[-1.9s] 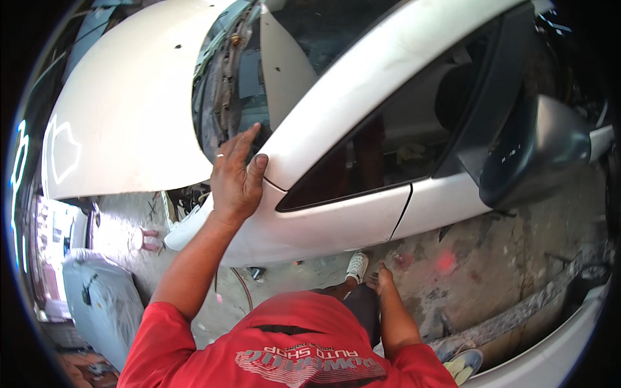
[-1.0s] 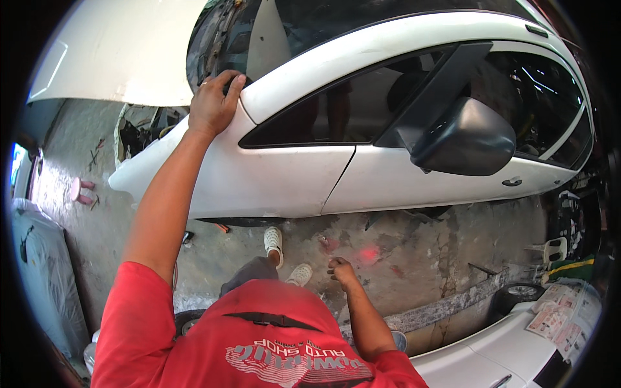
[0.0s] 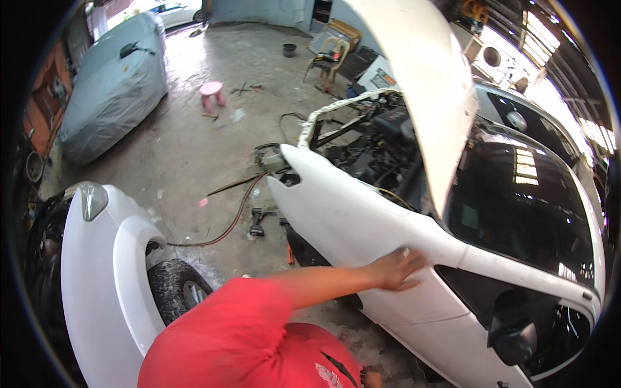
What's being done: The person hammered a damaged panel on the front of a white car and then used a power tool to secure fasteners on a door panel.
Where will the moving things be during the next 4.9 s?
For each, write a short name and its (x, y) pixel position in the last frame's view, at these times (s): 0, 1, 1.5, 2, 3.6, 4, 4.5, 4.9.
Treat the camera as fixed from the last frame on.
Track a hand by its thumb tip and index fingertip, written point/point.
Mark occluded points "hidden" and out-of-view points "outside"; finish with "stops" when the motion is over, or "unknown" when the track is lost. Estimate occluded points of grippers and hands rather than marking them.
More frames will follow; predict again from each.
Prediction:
left hand: (411, 279)/(420, 258) (174, 225)/(175, 224) (154, 151)/(154, 153) (186, 127)/(184, 132) (258, 59)/(253, 62) (276, 67)/(267, 72) (281, 67)/(272, 71) (283, 67)/(273, 72)
right hand: (361, 367)/(358, 367) (271, 220)/(278, 221) (251, 159)/(255, 163) (256, 150)/(263, 158) (304, 74)/(304, 78) (314, 70)/(316, 71) stops

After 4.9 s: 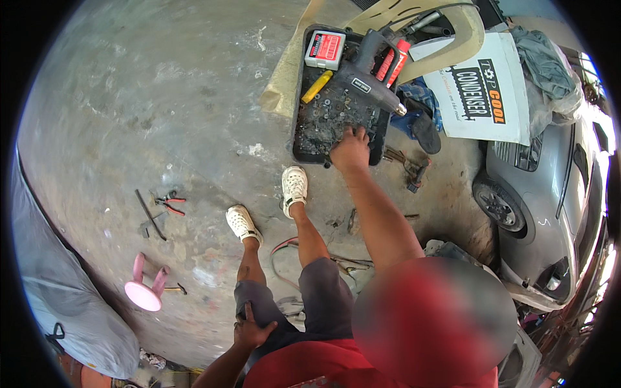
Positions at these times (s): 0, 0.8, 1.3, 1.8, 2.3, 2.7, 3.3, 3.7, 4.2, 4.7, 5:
left hand: (276, 326)/(244, 302) (279, 326)/(246, 303) (276, 326)/(243, 303) (276, 328)/(244, 304) (276, 328)/(245, 304) (276, 327)/(244, 302) (291, 325)/(258, 312) (275, 324)/(250, 319) (232, 340)/(233, 335) (262, 341)/(270, 336) (252, 349)/(267, 340)
right hand: (339, 146)/(347, 125) (337, 135)/(357, 124) (315, 145)/(330, 129) (343, 118)/(349, 113) (349, 118)/(353, 115) (355, 137)/(355, 132) (331, 128)/(340, 122) (329, 247)/(327, 241) (202, 268)/(199, 262) (133, 305)/(134, 300) (146, 348)/(146, 348)

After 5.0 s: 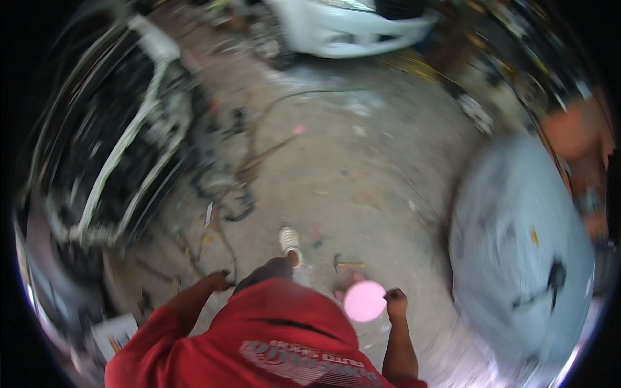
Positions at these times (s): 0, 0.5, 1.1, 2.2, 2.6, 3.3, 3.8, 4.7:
cordless impact wrench: (238, 121) (238, 121) (238, 121) (235, 154) (228, 104) (194, 26) (179, 19) (159, 30)
left hand: (244, 286)/(234, 273) (219, 210)/(209, 210) (220, 165)/(213, 175) (242, 156)/(238, 159) (236, 104)/(234, 105) (191, 25)/(184, 24) (173, 26)/(180, 26) (151, 48)/(153, 49)
right hand: (390, 300)/(391, 298) (366, 229)/(365, 229) (296, 85)/(295, 86) (287, 92)/(288, 93) (265, 93)/(268, 94) (194, 19)/(187, 25) (176, 16)/(173, 18) (157, 28)/(155, 30)

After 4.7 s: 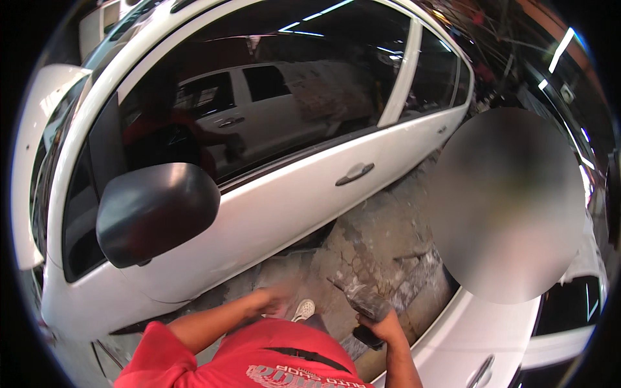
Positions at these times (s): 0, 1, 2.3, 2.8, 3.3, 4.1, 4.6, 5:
cordless impact wrench: (367, 308) hidden hidden hidden (391, 254) (419, 236) (424, 229) (414, 221)
white car front door with side mirror: (267, 184) (267, 184) (270, 220) (294, 218) (297, 226) (347, 195) (351, 196) (378, 205)
left hand: (281, 295)/(285, 297) (151, 325)/(159, 315) (144, 326)/(156, 319) (144, 327)/(156, 319) (152, 330)/(155, 323) (415, 231)/(411, 218) (433, 150)/(433, 137) (432, 163)/(437, 155)
right hand: (357, 317)/(360, 303) (348, 207)/(343, 195) (348, 220)/(345, 200) (362, 231)/(361, 208) (391, 258)/(388, 231) (402, 263)/(384, 239) (382, 252)/(371, 230) (415, 246)/(402, 249)

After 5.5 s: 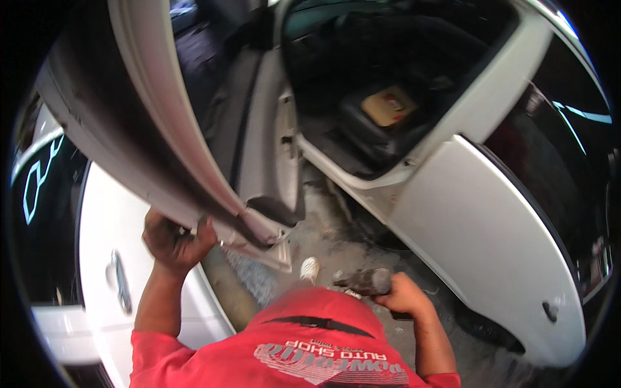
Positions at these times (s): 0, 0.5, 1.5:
cordless impact wrench: (371, 283) (362, 264) (366, 208)
white car front door with side mirror: (228, 155) (225, 182) (244, 150)
left hand: (210, 218)/(187, 202) (187, 207)/(179, 200) (145, 235)/(145, 226)
right hand: (378, 299)/(377, 287) (369, 279)/(364, 268) (370, 218)/(367, 215)

